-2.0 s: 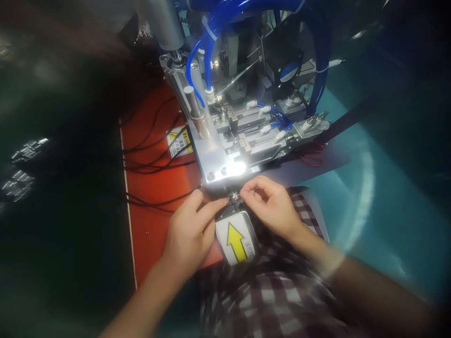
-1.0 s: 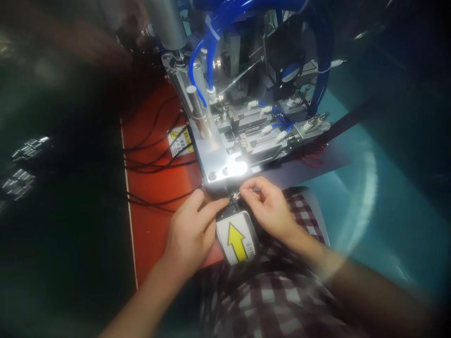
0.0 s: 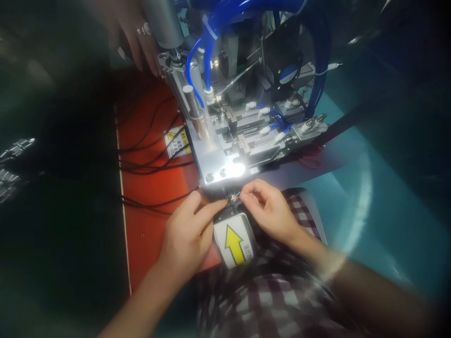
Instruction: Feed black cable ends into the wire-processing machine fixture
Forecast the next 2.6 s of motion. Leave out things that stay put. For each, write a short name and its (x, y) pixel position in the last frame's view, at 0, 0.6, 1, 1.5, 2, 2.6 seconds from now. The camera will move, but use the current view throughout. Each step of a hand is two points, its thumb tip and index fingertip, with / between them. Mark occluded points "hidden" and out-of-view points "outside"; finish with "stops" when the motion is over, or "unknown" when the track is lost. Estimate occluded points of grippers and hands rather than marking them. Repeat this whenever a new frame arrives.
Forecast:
right hand: (242, 196)/(243, 202) (244, 195)/(243, 202) (242, 195)/(240, 198) (240, 195)/(241, 201) (240, 195)/(242, 200) (242, 191)/(236, 189)

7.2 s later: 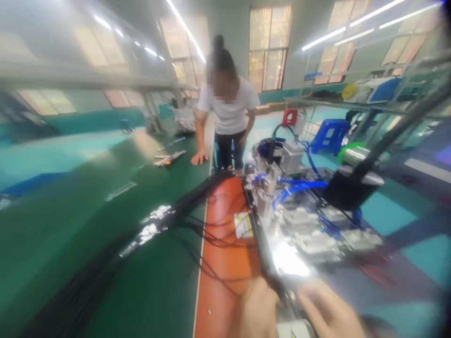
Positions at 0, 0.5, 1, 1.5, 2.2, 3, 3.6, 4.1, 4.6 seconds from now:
left hand: (264, 301)/(279, 309) (274, 294)/(283, 299) stops
right hand: (298, 291)/(295, 300) (312, 287)/(307, 290) (304, 285)/(296, 281) (305, 286)/(304, 294) (302, 288)/(303, 295) (301, 284)/(301, 291) stops

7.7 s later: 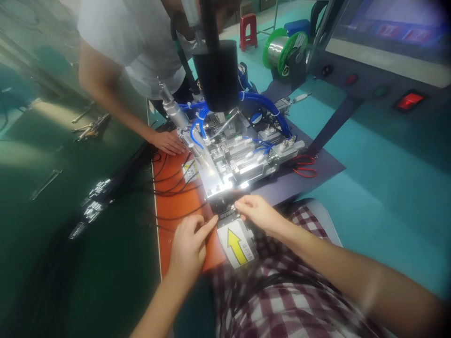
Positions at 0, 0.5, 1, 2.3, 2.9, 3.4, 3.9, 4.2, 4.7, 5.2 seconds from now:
right hand: (234, 206)/(239, 213) (233, 205)/(238, 213) (234, 206)/(239, 213) (247, 308)/(249, 311) outside/(246, 325) outside/(246, 327) outside/(247, 324) (243, 337)/(247, 323) (243, 336)/(247, 322) (257, 244)/(246, 244)

